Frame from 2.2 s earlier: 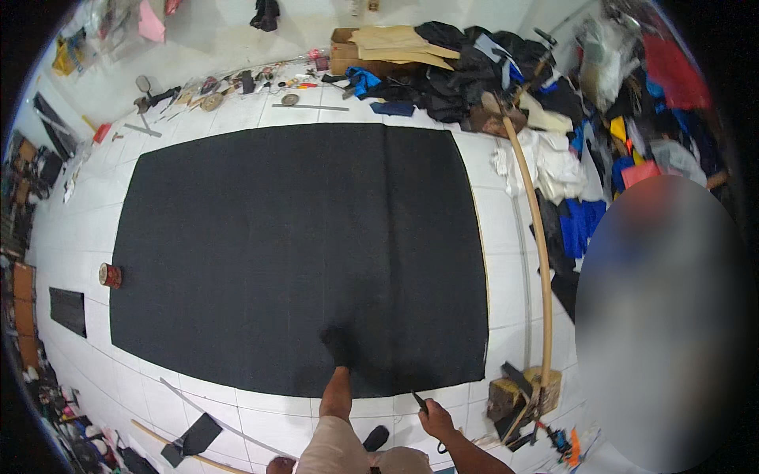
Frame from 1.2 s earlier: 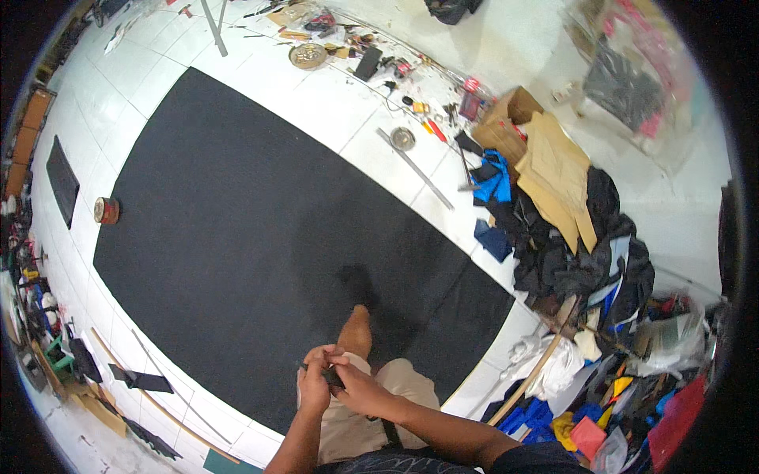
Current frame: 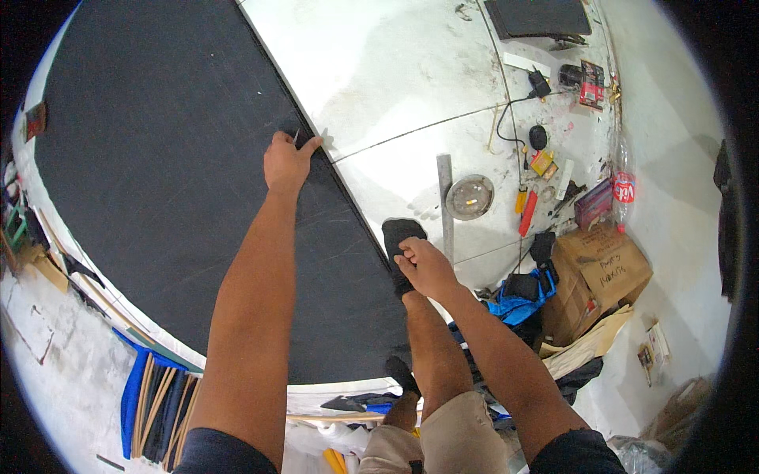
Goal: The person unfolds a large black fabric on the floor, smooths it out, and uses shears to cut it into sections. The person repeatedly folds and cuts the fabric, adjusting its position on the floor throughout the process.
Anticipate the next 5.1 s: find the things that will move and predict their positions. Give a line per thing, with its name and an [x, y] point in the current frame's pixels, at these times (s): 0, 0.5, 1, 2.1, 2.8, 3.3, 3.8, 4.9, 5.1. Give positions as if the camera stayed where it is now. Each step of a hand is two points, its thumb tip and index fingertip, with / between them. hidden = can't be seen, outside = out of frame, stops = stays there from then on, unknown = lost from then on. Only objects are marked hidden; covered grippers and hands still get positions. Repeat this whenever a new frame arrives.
large black-handled shears: [294, 140] [283, 148] [275, 153] [279, 148] [282, 141] [288, 143] [270, 215] hidden hidden
large black fabric sheet: [190, 196] [178, 193] [181, 207] [204, 217] [210, 209] [208, 214] [215, 203] stops
left hand: [319, 143]/[289, 146] [303, 150]/[291, 157] [290, 156]/[279, 154] [301, 148]/[288, 157] [303, 146]/[288, 155] [304, 146]/[290, 153] [284, 203]/[277, 202] outside [154, 473]/[153, 468]
right hand: [400, 260]/[405, 248] [347, 200]/[353, 196] [316, 160]/[303, 132] [335, 187]/[334, 176] [338, 181]/[351, 174] [338, 197]/[354, 180] [337, 188]/[352, 182] [444, 423]/[468, 407] [230, 463]/[244, 453]

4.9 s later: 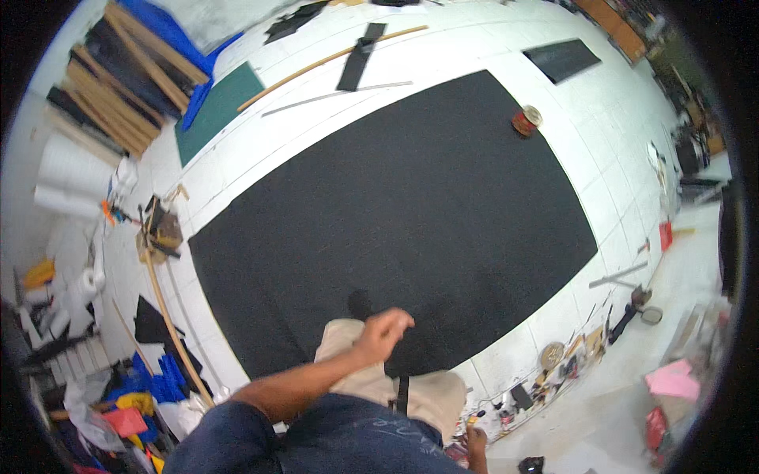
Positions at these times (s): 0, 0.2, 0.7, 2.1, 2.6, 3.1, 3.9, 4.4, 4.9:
large black-handled shears: hidden hidden hidden [189, 113] [158, 121] [203, 152] [245, 174] [249, 177] [242, 173]
left hand: [404, 322]/[410, 325] [318, 235]/[329, 241] [231, 280]/[239, 291] [172, 136]/[180, 131] [151, 146]/[154, 141] [211, 160]/[207, 162] [253, 183]/[246, 185] [257, 187]/[250, 187] [251, 186]/[243, 186]
right hand: [466, 428]/[467, 430] [458, 383]/[460, 386] [522, 211]/[527, 215] [204, 66]/[204, 69] [175, 115]/[172, 125] [201, 147]/[201, 156] [242, 163]/[247, 171] [238, 176]/[243, 180] [236, 166]/[241, 166]

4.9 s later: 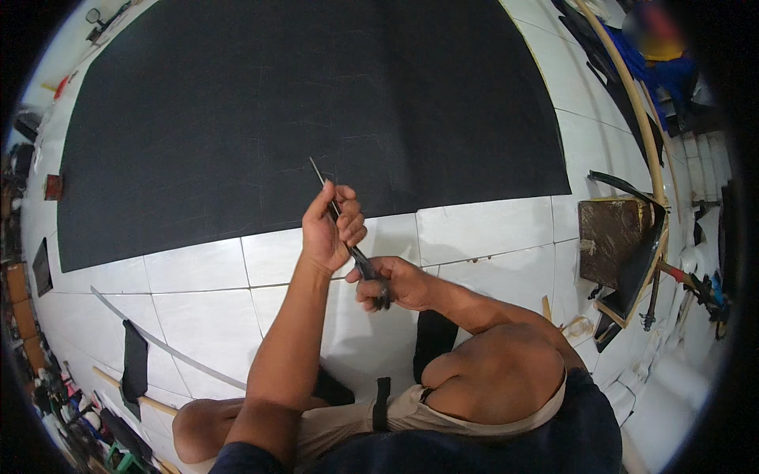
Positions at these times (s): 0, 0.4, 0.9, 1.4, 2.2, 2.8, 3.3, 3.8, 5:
large black-handled shears: [351, 246] [454, 180] [453, 183] [451, 197] [467, 191] [465, 194] [401, 172] [428, 158] [426, 256]
large black fabric sheet: [296, 107] [296, 107] [296, 107] [302, 109] [312, 138] [300, 133] [250, 82] [250, 82] [305, 65]
left hand: [326, 182]/[354, 192] [330, 225]/[326, 202] [328, 224]/[325, 206] [327, 225]/[323, 205] [328, 223]/[324, 204] [327, 223]/[327, 204] [359, 231]/[363, 207] [381, 226]/[376, 198] [408, 220]/[407, 205]
right hand: [366, 284]/[357, 279] [456, 205]/[472, 188] [463, 208]/[475, 189] [487, 202]/[480, 192] [491, 209]/[487, 194] [491, 210]/[488, 198] [405, 203]/[423, 188] [422, 190]/[442, 183] [423, 284]/[425, 301]

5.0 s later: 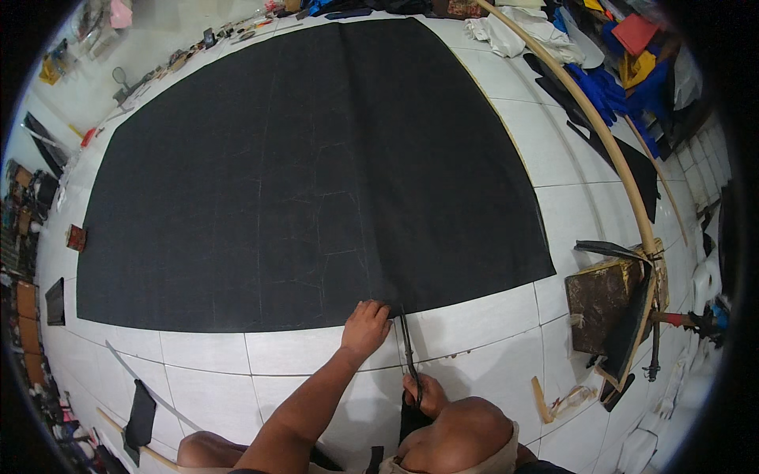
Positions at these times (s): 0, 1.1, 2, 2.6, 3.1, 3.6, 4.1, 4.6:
large black-handled shears: [408, 353] [401, 349] [397, 328] [392, 302] [385, 278] [383, 254] [381, 247] [373, 199]
large black fabric sheet: [296, 178] [310, 202] [310, 199] [309, 187] [304, 186] [308, 180] [303, 180] [310, 179]
left hand: [389, 323]/[387, 310] [387, 320]/[385, 314] [385, 319]/[385, 315] [382, 335]/[384, 317] [380, 343]/[381, 321] [386, 347]/[386, 318] [397, 349]/[394, 315] [398, 354]/[397, 318]
right hand: [404, 378]/[409, 393] [395, 374]/[403, 383] [392, 354]/[401, 365] [384, 325]/[395, 341] [378, 299]/[390, 317] [374, 272]/[387, 292] [374, 261]/[381, 286] [364, 212]/[376, 234]

